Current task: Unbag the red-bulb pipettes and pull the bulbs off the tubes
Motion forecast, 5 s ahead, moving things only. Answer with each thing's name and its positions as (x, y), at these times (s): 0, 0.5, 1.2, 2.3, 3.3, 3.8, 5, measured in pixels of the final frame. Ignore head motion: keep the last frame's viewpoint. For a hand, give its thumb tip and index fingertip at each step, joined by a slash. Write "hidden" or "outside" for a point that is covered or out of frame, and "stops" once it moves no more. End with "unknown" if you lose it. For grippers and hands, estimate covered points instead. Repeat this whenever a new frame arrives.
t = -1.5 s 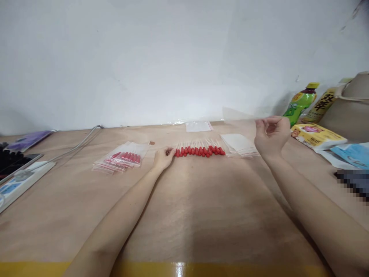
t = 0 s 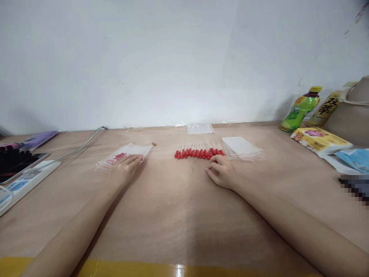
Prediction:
clear zip bag: (129, 155) (192, 180) (208, 177) (208, 187) (209, 185) (207, 176) (203, 176)
bunch of red-bulb pipettes: hidden (187, 170) (204, 171) hidden (205, 178) (201, 172) (192, 172)
pair of red-bulb pipettes: hidden (182, 184) (203, 182) hidden (199, 188) (200, 182) (195, 182)
left hand: (138, 164)/(144, 160) (180, 159)/(179, 165) (195, 177)/(192, 171) (192, 173)/(191, 179) (190, 176)/(199, 168) (195, 173)/(199, 167) (189, 175)/(194, 172)
right hand: (209, 170)/(210, 171) (220, 157)/(216, 156) (206, 169)/(205, 169) (196, 173)/(193, 177) (219, 194)/(216, 181) (216, 180)/(208, 175) (214, 181)/(208, 174)

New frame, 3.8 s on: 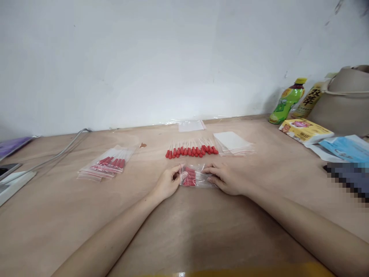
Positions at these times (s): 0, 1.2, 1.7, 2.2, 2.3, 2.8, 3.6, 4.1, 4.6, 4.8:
bunch of red-bulb pipettes: (193, 172) (184, 173) (134, 148) (163, 150) (165, 152) stops
pair of red-bulb pipettes: (193, 182) (187, 183) (187, 184) (187, 184) (187, 184) (187, 184) (187, 184) (186, 183) (140, 144) (158, 145)
left hand: (187, 174)/(191, 166) (181, 176)/(186, 172) (135, 147)/(134, 144) (164, 153)/(170, 150) (167, 155)/(171, 150) (168, 159)/(163, 150) (181, 187)/(186, 176) (182, 187)/(184, 184) (138, 148)/(136, 142) (160, 148)/(161, 144)
right hand: (209, 178)/(200, 174) (207, 179)/(201, 173) (208, 179)/(202, 173) (208, 180)/(202, 174) (208, 180)/(202, 174) (208, 180)/(201, 174) (207, 184)/(202, 174) stops

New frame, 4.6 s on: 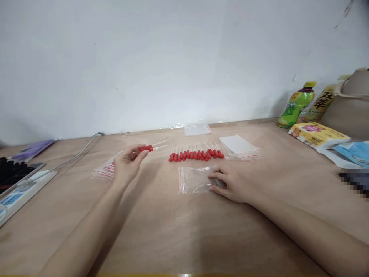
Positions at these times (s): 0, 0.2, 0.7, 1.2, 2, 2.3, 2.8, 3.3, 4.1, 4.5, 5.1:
clear zip bag: (200, 180) (200, 180) (201, 180) (201, 180) (202, 182) (203, 184) (205, 172) (218, 162) (238, 146) stops
pair of red-bulb pipettes: (150, 147) (167, 148) (178, 152) (182, 152) (182, 154) (182, 154) hidden hidden hidden hidden hidden
clear zip bag: (123, 162) (123, 162) (123, 162) (123, 162) (123, 162) (123, 162) (123, 162) (123, 162) (122, 162) (174, 173) (204, 185)
bunch of red-bulb pipettes: hidden hidden hidden hidden hidden hidden hidden hidden hidden (166, 174) (201, 189)
left hand: (148, 151)/(146, 145) (168, 151)/(169, 146) (181, 152)/(180, 151) (185, 150)/(185, 149) (191, 193)/(197, 178) (188, 194)/(196, 180) (181, 181)/(184, 166) (179, 176)/(179, 164) (131, 166)/(124, 160) (168, 179)/(173, 167) (189, 179)/(182, 168)
right hand: (213, 189)/(208, 177) (213, 189)/(208, 177) (213, 189)/(208, 178) (213, 190)/(208, 178) (213, 191)/(207, 177) (213, 180)/(210, 172) (218, 162)/(220, 164) unknown

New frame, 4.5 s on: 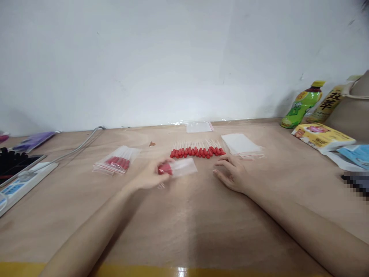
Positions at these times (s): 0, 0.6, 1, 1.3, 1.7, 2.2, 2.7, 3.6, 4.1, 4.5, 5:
clear zip bag: (175, 168) (205, 181) (204, 179) (209, 180) (209, 186) (209, 179) (209, 183) (208, 184) (206, 177) (206, 176) (206, 173)
bunch of red-bulb pipettes: (167, 170) (201, 186) (201, 184) (201, 186) (204, 189) (205, 183) (203, 185) (201, 185) (197, 180) (199, 179) (198, 177)
pair of red-bulb pipettes: hidden (199, 176) (199, 173) hidden hidden hidden hidden hidden hidden (198, 169) (198, 168)
left hand: (168, 175)/(174, 163) (190, 176)/(183, 165) (193, 177)/(186, 164) (197, 178)/(191, 164) (199, 180)/(193, 165) (194, 176)/(189, 162) (193, 180)/(189, 164) (191, 178)/(190, 165) (184, 175)/(191, 174) (188, 177)/(191, 173) (193, 181)/(192, 173)
right hand: (217, 171)/(215, 167) (209, 184)/(206, 174) (209, 187)/(206, 172) (197, 174)/(191, 174) (195, 172)/(188, 175) (198, 168)/(196, 172) (197, 175)/(194, 178) (195, 174)/(187, 174) (199, 175)/(194, 173) (214, 181)/(212, 172) (214, 178)/(211, 170)

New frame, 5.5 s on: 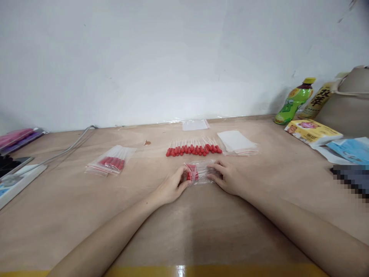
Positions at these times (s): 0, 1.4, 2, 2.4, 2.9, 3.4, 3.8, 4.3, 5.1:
bunch of red-bulb pipettes: (193, 175) (190, 178) (144, 148) (154, 148) (164, 151) stops
pair of red-bulb pipettes: (195, 167) (194, 169) (194, 168) (194, 168) (194, 168) (194, 168) (194, 174) (190, 176) (142, 137)
left hand: (191, 181)/(192, 177) (190, 185)/(194, 178) (142, 149)/(143, 146) (158, 149)/(158, 146) (162, 148)/(164, 152) (168, 160)/(168, 160) (190, 177)/(193, 171) (185, 179)/(186, 177) (145, 141)/(143, 138)

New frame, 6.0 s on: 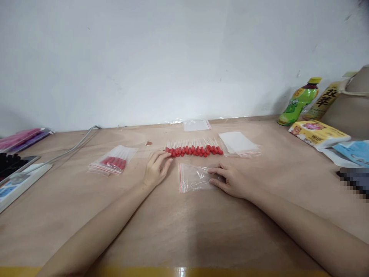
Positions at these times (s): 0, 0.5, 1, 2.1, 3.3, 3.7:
clear zip bag: (199, 178) (199, 180) (203, 185) hidden (238, 143) (238, 143)
clear zip bag: (114, 160) (114, 160) (114, 160) (114, 161) (200, 183) (201, 183)
left hand: (171, 161)/(172, 156) (190, 192)/(198, 176) (184, 187)/(196, 180) (123, 166)/(113, 159) (185, 174)/(180, 165) (189, 176)/(182, 165)
right hand: (213, 180)/(208, 173) (211, 187)/(205, 171) (213, 173)/(215, 170) unknown

